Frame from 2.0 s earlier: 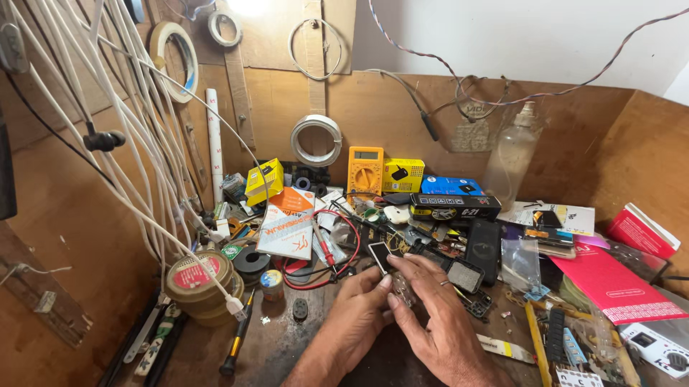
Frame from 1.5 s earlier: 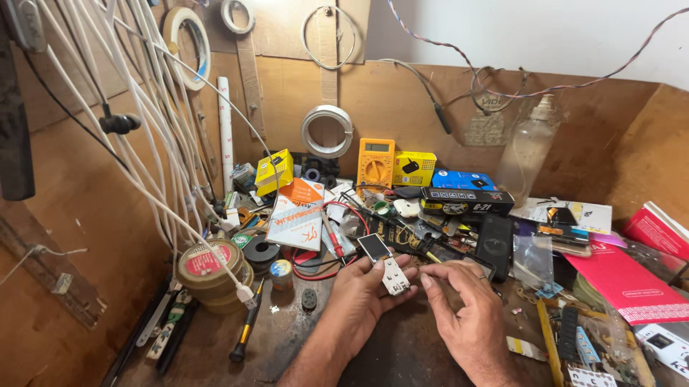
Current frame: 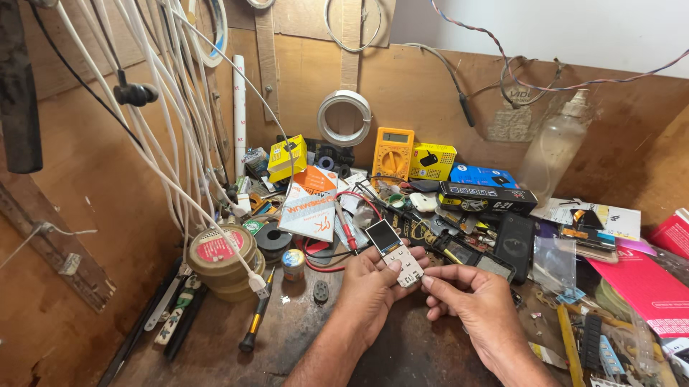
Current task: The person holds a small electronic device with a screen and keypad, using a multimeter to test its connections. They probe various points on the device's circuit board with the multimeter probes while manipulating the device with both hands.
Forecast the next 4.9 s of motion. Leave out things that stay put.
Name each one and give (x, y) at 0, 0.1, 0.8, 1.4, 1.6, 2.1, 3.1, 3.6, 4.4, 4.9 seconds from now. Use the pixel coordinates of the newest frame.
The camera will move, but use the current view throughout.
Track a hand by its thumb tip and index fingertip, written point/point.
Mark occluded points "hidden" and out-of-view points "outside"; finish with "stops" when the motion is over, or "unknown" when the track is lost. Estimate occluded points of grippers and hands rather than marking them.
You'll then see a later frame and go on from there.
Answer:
small keypad phone circuit board with screen: (394, 253) (394, 253) (394, 253) (398, 252) (398, 251) (398, 252) (411, 264) (415, 263) (395, 252) (401, 253)
left hand: (399, 260)/(407, 244) (400, 261)/(408, 244) (398, 260)/(406, 247) (400, 258)/(409, 248) (400, 259)/(410, 248) (402, 261)/(411, 248) (414, 264)/(419, 267) (415, 263)/(420, 264) (401, 262)/(406, 252) (403, 260)/(409, 251)
right hand: (430, 281)/(424, 277) (430, 282)/(423, 278) (432, 282)/(425, 278) (435, 280)/(427, 276) (435, 281)/(427, 277) (482, 256)/(475, 247) (598, 357)/(614, 358) (601, 350)/(617, 354) (439, 272)/(435, 270) (452, 298)/(461, 295)

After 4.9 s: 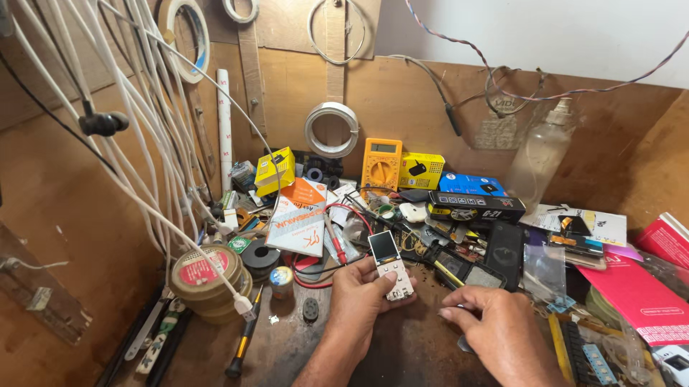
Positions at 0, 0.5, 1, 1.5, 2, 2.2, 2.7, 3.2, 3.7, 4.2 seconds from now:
right hand: (443, 310)/(452, 306) (423, 274)/(419, 275) (422, 281)/(416, 277) stops

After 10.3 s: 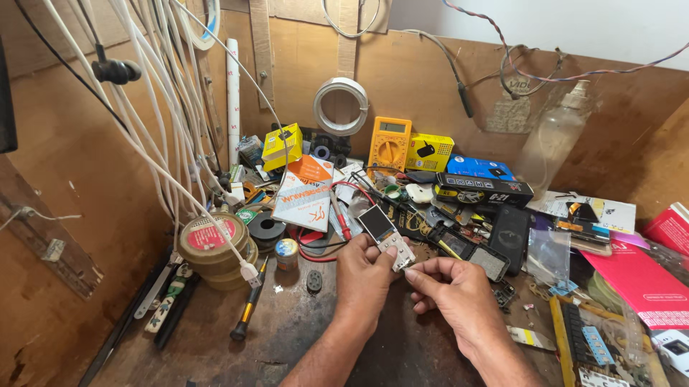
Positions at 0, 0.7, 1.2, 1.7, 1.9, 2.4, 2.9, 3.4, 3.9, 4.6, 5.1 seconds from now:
right hand: (409, 274)/(410, 275) (414, 272)/(414, 274) (424, 265)/(422, 267) (417, 264)/(417, 267) (416, 264)/(415, 268) (421, 260)/(416, 267) (425, 259)/(418, 267) (419, 259)/(418, 263) (421, 266)/(429, 269) (423, 253)/(418, 240) (427, 269)/(424, 257)

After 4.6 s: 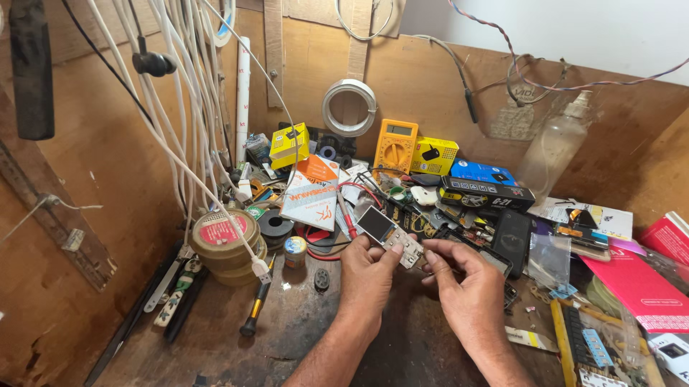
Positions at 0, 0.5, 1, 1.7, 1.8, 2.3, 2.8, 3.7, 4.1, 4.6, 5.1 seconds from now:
right hand: (430, 255)/(425, 242) (433, 270)/(431, 259) (432, 275)/(429, 266) (434, 286)/(435, 275) (433, 282)/(436, 274) (448, 254)/(446, 250) (440, 248)/(431, 252) (426, 242)/(426, 254) (424, 242)/(425, 252) (423, 246)/(424, 252) (430, 245)/(429, 235)

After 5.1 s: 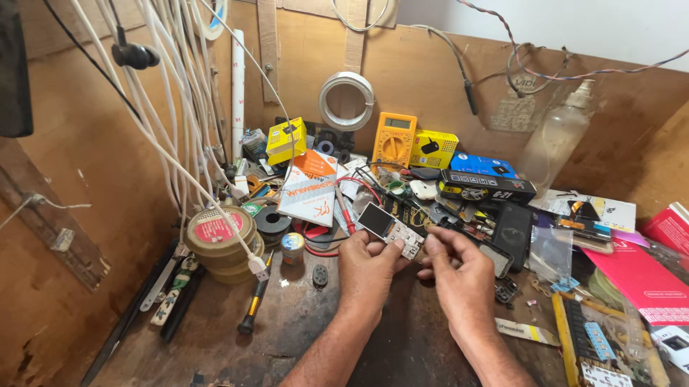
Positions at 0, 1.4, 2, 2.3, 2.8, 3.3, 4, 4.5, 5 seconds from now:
right hand: (430, 241)/(428, 230) (423, 242)/(428, 248) (420, 244)/(426, 246) (415, 246)/(424, 247) (417, 241)/(421, 243) (421, 242)/(425, 246) (415, 254)/(417, 243) (416, 252)/(422, 240) (419, 240)/(423, 243)

